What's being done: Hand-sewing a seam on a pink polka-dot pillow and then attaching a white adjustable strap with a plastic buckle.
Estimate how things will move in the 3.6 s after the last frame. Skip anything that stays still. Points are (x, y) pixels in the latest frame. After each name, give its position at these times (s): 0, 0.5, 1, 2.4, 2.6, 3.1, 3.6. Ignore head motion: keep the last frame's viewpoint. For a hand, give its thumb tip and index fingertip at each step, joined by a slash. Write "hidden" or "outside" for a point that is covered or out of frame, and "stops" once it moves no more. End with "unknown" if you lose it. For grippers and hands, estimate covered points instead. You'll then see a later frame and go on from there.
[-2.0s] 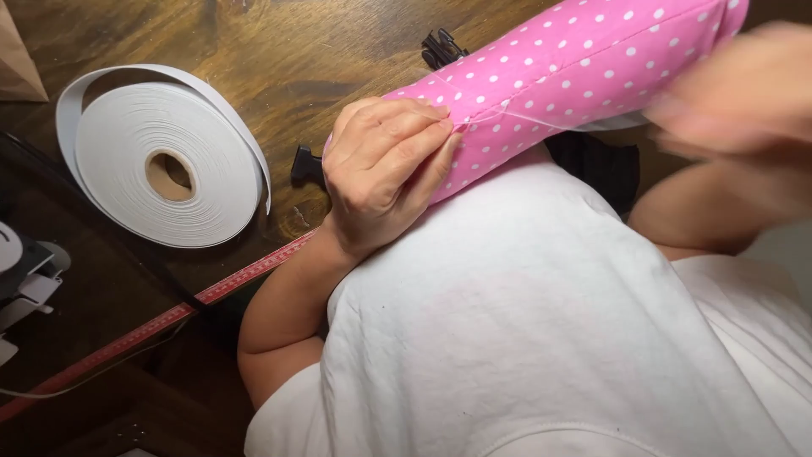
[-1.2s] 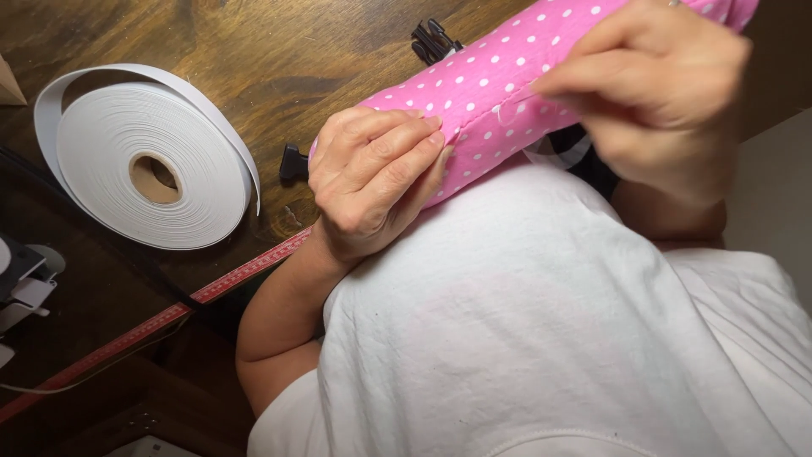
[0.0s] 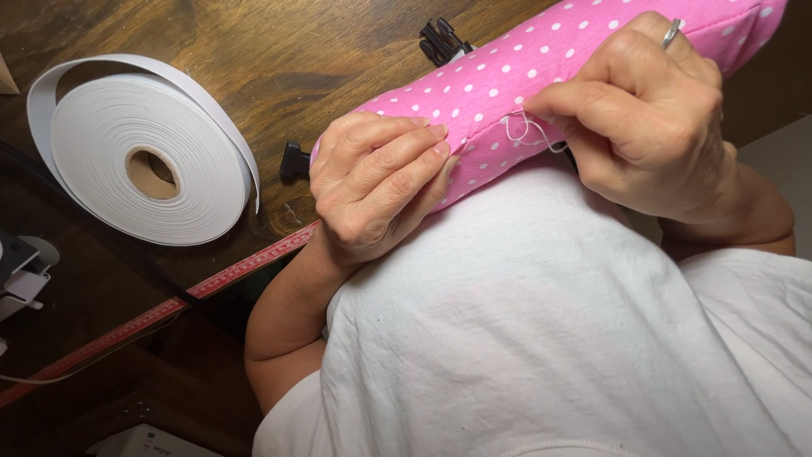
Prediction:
pink polka-dot pillow: (533, 86) (521, 86) (498, 97) (493, 96) (493, 96) (493, 95) (511, 87)
sewing needle with white thread: (520, 112) (515, 110) (510, 113) (504, 104) (504, 106) (500, 115) (480, 115)
left hand: (451, 155)/(447, 153) (448, 154)/(445, 152) (437, 157)/(438, 159) (462, 150)/(476, 135) (461, 148)/(474, 135) (464, 141)/(474, 131) (451, 127)/(423, 124)
right hand: (555, 84)/(532, 96) (542, 83)/(530, 91) (523, 99)/(514, 108) (523, 81)/(510, 96) (518, 88)/(511, 100) (512, 96)/(503, 104) (493, 111)/(492, 84)

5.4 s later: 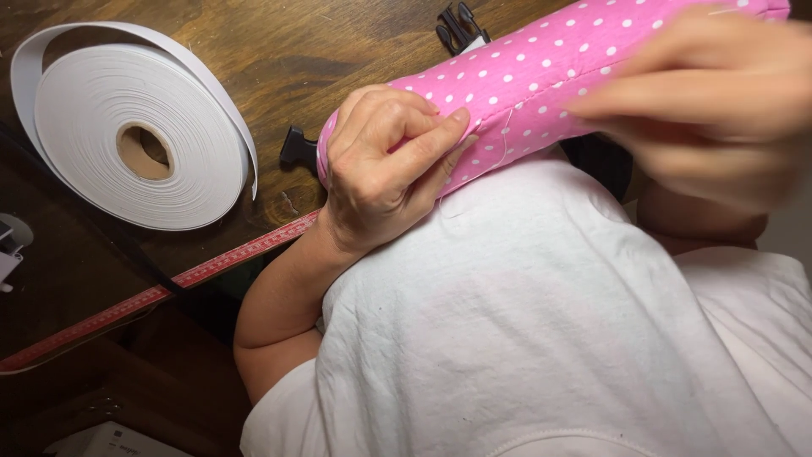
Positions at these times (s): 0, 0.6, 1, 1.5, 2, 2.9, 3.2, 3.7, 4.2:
pink polka-dot pillow: (539, 81) (544, 80) (539, 79) (525, 81) stops
sewing needle with white thread: hidden (523, 108) (518, 107) (514, 108) (515, 104) (512, 102) (511, 99) (510, 101) (501, 103)

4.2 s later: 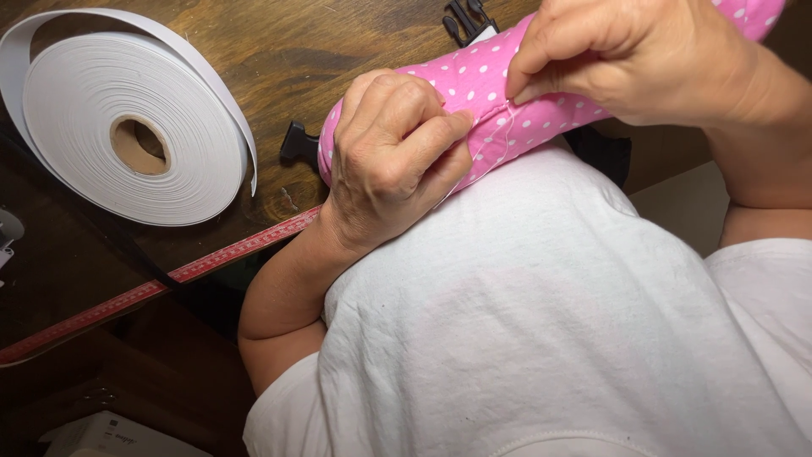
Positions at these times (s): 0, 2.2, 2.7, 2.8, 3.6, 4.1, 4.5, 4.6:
pink polka-dot pillow: (533, 84) (561, 70) (555, 75) (564, 76) (555, 75) (556, 69) (545, 71) (544, 71)
sewing needle with white thread: (509, 104) hidden (585, 104) (579, 104) (529, 110) (523, 111) (513, 110) (512, 110)
left hand: (464, 121)/(462, 122) (471, 110)/(461, 114) (462, 123)/(462, 123) (464, 123)/(465, 126) (458, 135)/(464, 140) (461, 136)/(467, 139) (467, 138)/(460, 138) (468, 139)/(460, 138)

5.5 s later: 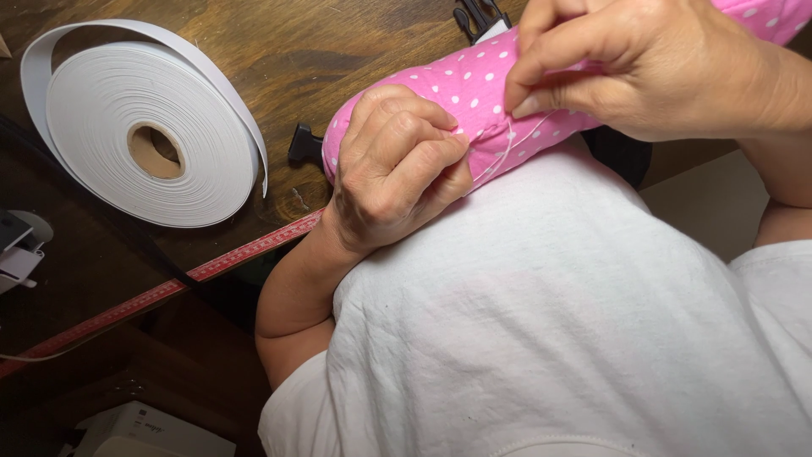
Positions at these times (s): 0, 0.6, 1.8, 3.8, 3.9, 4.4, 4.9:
pink polka-dot pillow: (546, 84) (543, 84) (549, 81) (562, 72) (557, 76) stops
sewing needle with white thread: (507, 118) (510, 119) (488, 117) (632, 142) (553, 79) (535, 100) (524, 101)
left hand: (462, 138)/(458, 148) (462, 134)/(456, 142) (462, 116)/(453, 132) (459, 110)/(456, 115) (459, 115)/(454, 118) (465, 126)/(459, 125) (467, 128)/(463, 126)
right hand: (523, 108)/(514, 105) (520, 110)/(531, 106) (521, 105)/(508, 111) (629, 66)/(610, 71) (587, 69)/(571, 79) (596, 75)/(587, 94) (582, 63)/(542, 85)

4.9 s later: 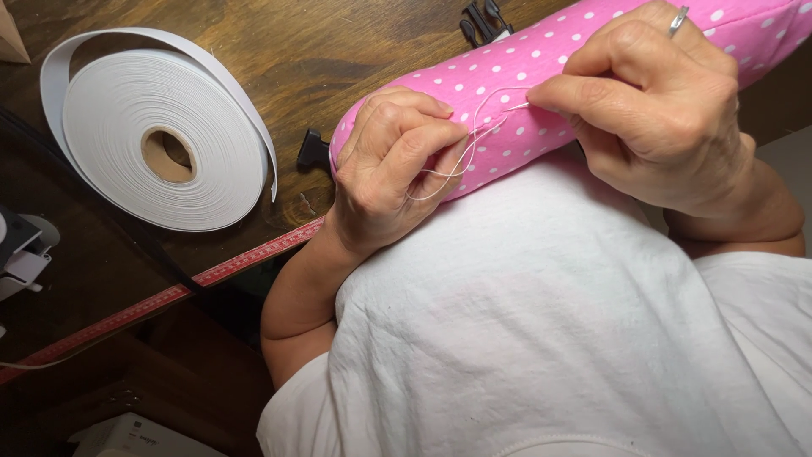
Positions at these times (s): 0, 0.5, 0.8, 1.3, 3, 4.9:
pink polka-dot pillow: (552, 84) (546, 84) (544, 83) (539, 84) (558, 90) (577, 80)
sewing needle with white thread: (519, 107) (514, 110) (507, 112) (505, 117) (528, 36) (566, 134)
left hand: (465, 132)/(461, 129) (462, 130)/(461, 129) (460, 133)/(458, 133) (459, 133)/(457, 134) (516, 26)/(479, 20) (478, 128)/(474, 113)
right hand: (574, 71)/(537, 91) (562, 67)/(529, 87) (535, 82)/(519, 96) (520, 87)/(514, 97) (537, 71)/(534, 91) (703, 111)/(662, 144)

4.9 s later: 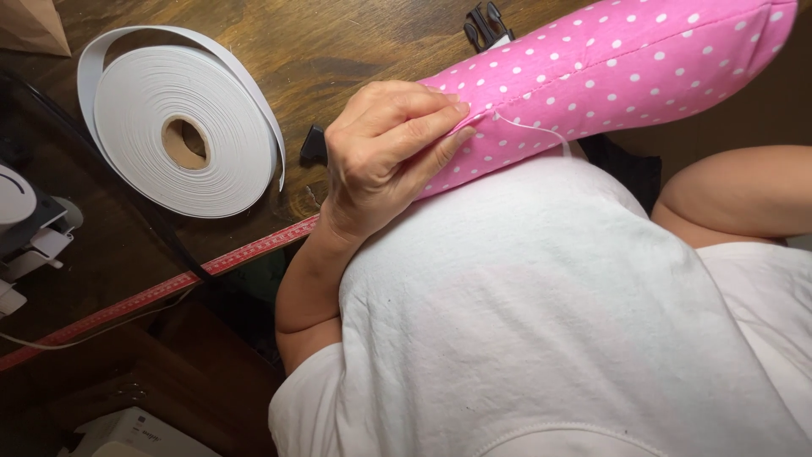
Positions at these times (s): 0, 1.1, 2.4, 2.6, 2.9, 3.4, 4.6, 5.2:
pink polka-dot pillow: (558, 83) (555, 84) (540, 87) (542, 88) (541, 87) (541, 86) (543, 80) (555, 85)
sewing needle with white thread: (546, 131) (489, 112) (483, 111) (483, 111) (483, 113) (482, 110) (472, 105) (457, 107)
left hand: (468, 127)/(464, 113) (455, 131)/(456, 119) (451, 115)/(449, 115) (451, 114)/(450, 117) (450, 112)/(449, 114) (452, 108)/(450, 112) (453, 110)/(447, 112) (457, 113)/(453, 112)
right hand: (670, 108)/(633, 138) (545, 81)/(506, 99) (505, 82)/(493, 95) (498, 89)/(491, 97) (493, 96)/(488, 98) (499, 85)/(490, 96) (491, 114)/(494, 83) (493, 110)/(467, 105)

